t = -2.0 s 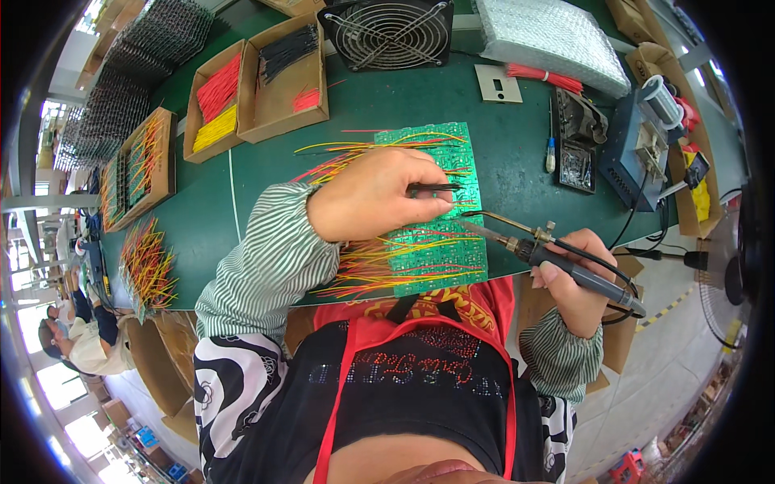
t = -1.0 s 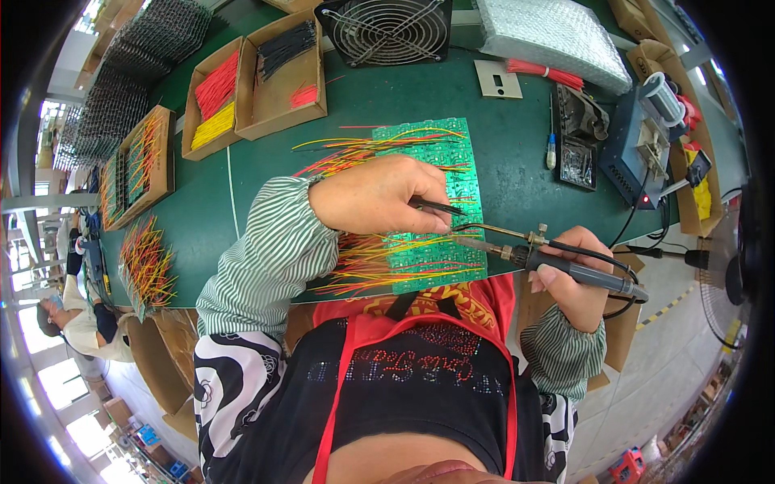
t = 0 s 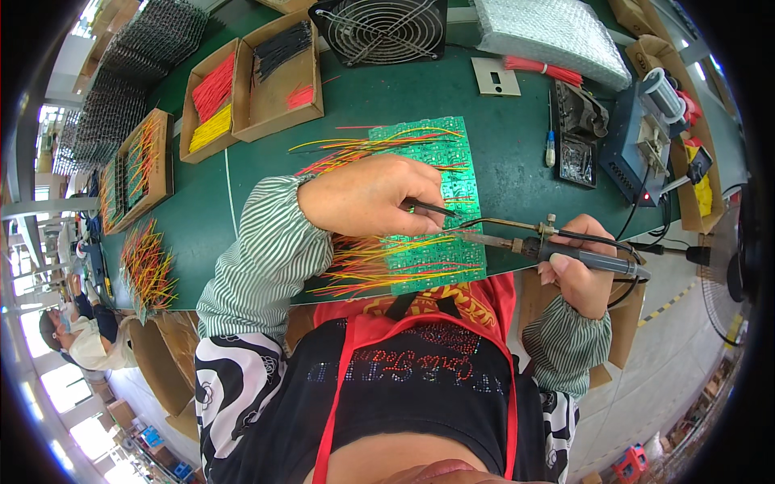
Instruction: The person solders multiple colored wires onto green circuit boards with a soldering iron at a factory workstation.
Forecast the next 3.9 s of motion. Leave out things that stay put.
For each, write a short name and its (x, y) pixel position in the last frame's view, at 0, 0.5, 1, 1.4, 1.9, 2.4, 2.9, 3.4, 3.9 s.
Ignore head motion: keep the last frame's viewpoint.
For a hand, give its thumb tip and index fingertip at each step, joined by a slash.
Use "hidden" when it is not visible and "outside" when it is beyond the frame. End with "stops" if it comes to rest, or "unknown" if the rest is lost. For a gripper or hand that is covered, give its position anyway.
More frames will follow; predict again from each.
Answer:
soldering iron with solder feed tube: (555, 252) (563, 240) (563, 235) (564, 238) (565, 231) (575, 232) (571, 214) (563, 217) (548, 255)
bunch of short black wires: (429, 207) (430, 199) (433, 193) (433, 195) (434, 189) (316, 126) outside (286, 53) (406, 224)
left hand: (434, 233)/(441, 221) (442, 226)/(437, 211) (438, 215)/(436, 203) (438, 216)/(435, 203) (434, 211)/(429, 202) (325, 147)/(320, 140) outside (305, 70)/(306, 75) (399, 233)/(394, 223)
right hand: (552, 256)/(556, 243) (565, 240)/(565, 229) (564, 237)/(564, 225) (565, 237)/(567, 226) (565, 234)/(566, 223) (571, 235)/(578, 222) (569, 216)/(575, 206) (560, 220)/(569, 207) (534, 267)/(548, 247)

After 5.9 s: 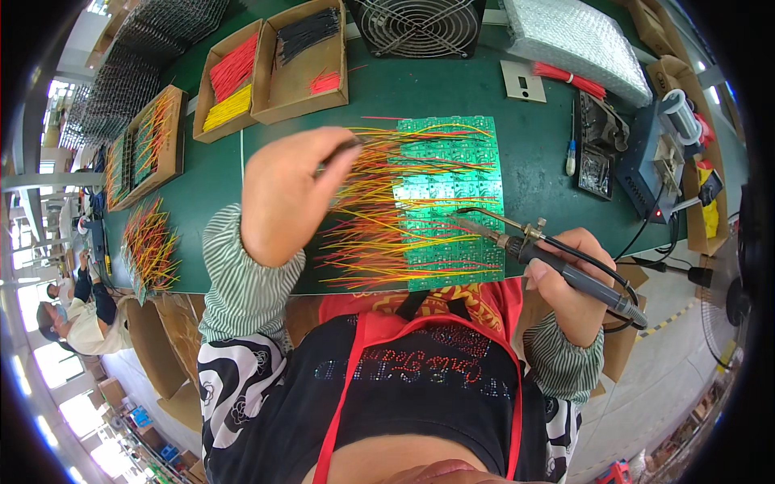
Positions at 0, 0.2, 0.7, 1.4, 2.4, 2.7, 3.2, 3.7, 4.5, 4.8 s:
soldering iron with solder feed tube: (550, 263) (551, 259) (547, 253) (562, 260) (565, 256) (575, 259) (583, 261) (582, 269) (581, 283) (559, 293)
bunch of short black wires: (344, 148) (419, 204) (419, 201) (403, 191) (449, 196) (449, 196) (475, 198) (473, 197) (401, 221) (422, 248)
left hand: (367, 168)/(359, 159) (422, 212)/(412, 201) (426, 212)/(414, 205) (408, 196)/(395, 188) (457, 208)/(444, 198) (455, 209)/(444, 198) (470, 206)/(461, 194) (472, 212)/(463, 198) (404, 225)/(402, 213) (411, 257)/(407, 248)
right hand: (533, 267)/(542, 252) (538, 266)/(546, 250) (531, 259)/(539, 244) (548, 265)/(557, 249) (551, 261)/(559, 245) (563, 266)/(570, 249) (572, 266)/(580, 251) unknown

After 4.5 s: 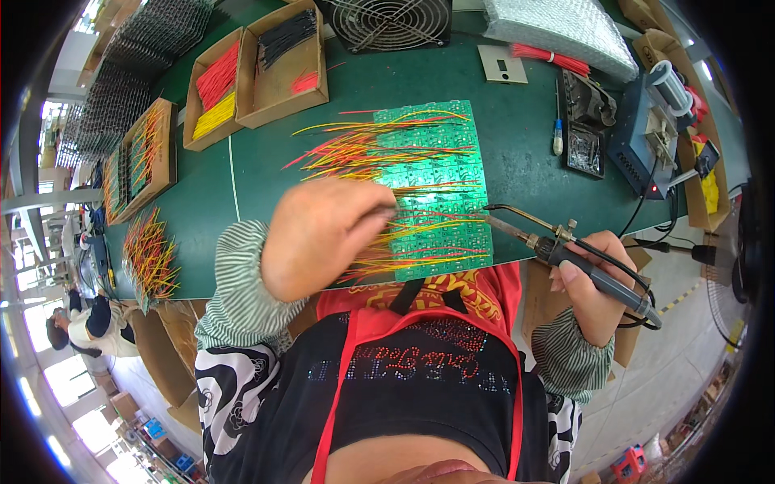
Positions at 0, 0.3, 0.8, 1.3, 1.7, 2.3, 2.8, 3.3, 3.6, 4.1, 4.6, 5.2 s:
soldering iron with solder feed tube: (574, 263) (551, 273) (531, 273) (518, 266) (516, 263) (540, 269) (539, 266) (546, 265) (552, 267) (561, 269) (560, 266) (581, 275)
bunch of short black wires: (381, 209) (407, 236) (390, 232) (381, 227) (382, 226) (317, 191) (410, 224) (410, 224) (393, 214) (432, 219) (431, 219) (444, 217)
left hand: (385, 213)/(382, 201) (397, 246)/(392, 237) (392, 240)/(385, 230) (392, 237)/(382, 226) (392, 236)/(381, 229) (350, 208)/(345, 201) (415, 234)/(406, 221) (415, 234)/(405, 227) (398, 221)/(390, 210) (436, 230)/(429, 219) (434, 230)/(427, 217) (436, 205)/(427, 194)
right hand: (561, 266)/(569, 251) (534, 279)/(545, 262) (509, 277)/(521, 261) (497, 271)/(506, 258) (495, 271)/(505, 255) (524, 275)/(532, 260) (525, 271)/(531, 256) (530, 272)/(538, 257) (538, 274)/(547, 260) (547, 275)/(555, 260) (545, 270)/(554, 257) (567, 276)/(574, 261)

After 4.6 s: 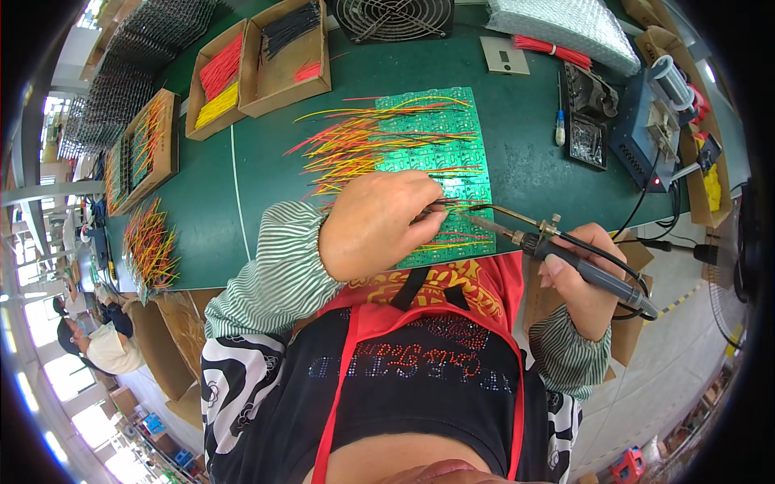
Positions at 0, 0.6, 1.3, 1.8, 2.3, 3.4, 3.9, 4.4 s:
soldering iron with solder feed tube: (563, 255) (584, 265) (577, 259) (588, 270) (558, 302) (513, 294) (530, 297) (543, 299)
bunch of short black wires: (432, 206) (446, 204) (462, 203) (455, 206) hidden (387, 246) (373, 246) (408, 249)
left hand: (436, 217)/(429, 205) (438, 191)/(428, 179) (463, 216)/(456, 205) (453, 215)/(448, 202) (395, 267)/(389, 258) (396, 255)/(387, 248) (381, 253)/(375, 246) (415, 253)/(406, 246)
right hand: (548, 259)/(557, 247) (570, 266)/(577, 251) (566, 261)/(573, 247) (577, 274)/(586, 260) (544, 309)/(557, 290) (494, 300)/(507, 282) (514, 305)/(525, 286) (525, 306)/(536, 289)

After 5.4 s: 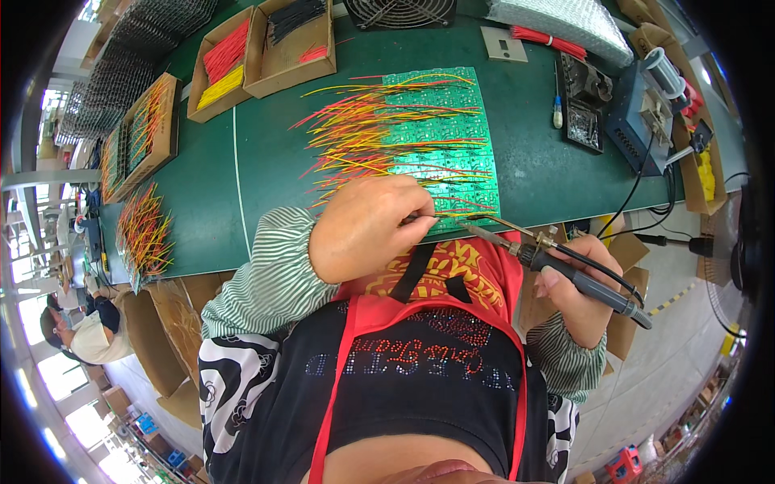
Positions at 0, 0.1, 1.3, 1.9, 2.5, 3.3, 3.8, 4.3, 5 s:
soldering iron with solder feed tube: (557, 267) (560, 269) (556, 264) (568, 269) (562, 265) (585, 270) (583, 268) (584, 268) (593, 264)
bunch of short black wires: (418, 218) (417, 218) (414, 217) (453, 217) hidden hidden hidden hidden hidden
left hand: (425, 221)/(417, 214) (398, 187)/(392, 179) (425, 222)/(416, 216) (447, 221)/(444, 214) unknown
right hand: (544, 274)/(552, 258) (546, 277)/(555, 260) (540, 271)/(548, 255) (554, 275)/(562, 259) (547, 271)/(555, 257) (570, 275)/(579, 260) (570, 271)/(578, 257) (571, 271)/(579, 256) (581, 265)/(588, 251)

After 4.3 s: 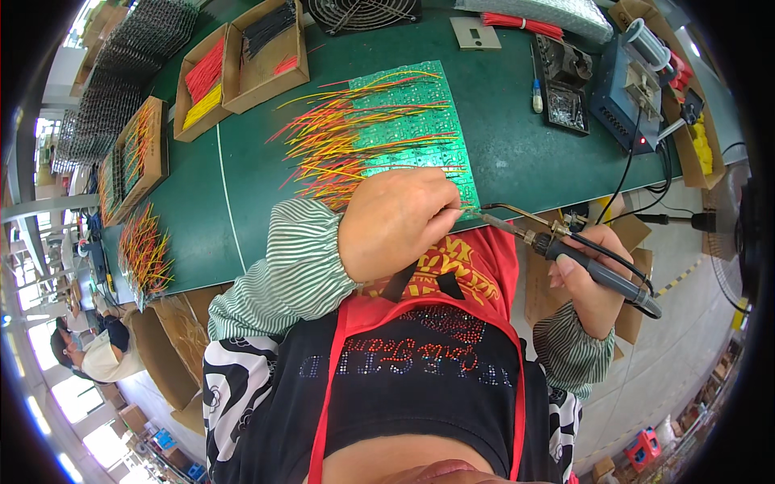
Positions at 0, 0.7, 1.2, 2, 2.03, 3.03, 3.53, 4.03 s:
soldering iron with solder feed tube: (573, 257) (583, 251) (582, 226) (583, 191) (584, 193) (583, 199) (576, 186) (569, 167)
left hand: (452, 217)/(446, 208) (448, 213)/(443, 207) (265, 124)/(262, 123) (271, 30)/(268, 30) (272, 32)/(269, 31) (274, 73)/(271, 69) (268, 80)/(263, 83) (282, 58)/(282, 59)
right hand: (559, 261)/(567, 244) (570, 254)/(576, 238) (575, 234)/(583, 221) (562, 184)/(559, 176) (563, 185)/(558, 179) (559, 187)/(559, 182) (547, 171)/(550, 161) (553, 161)/(559, 155)

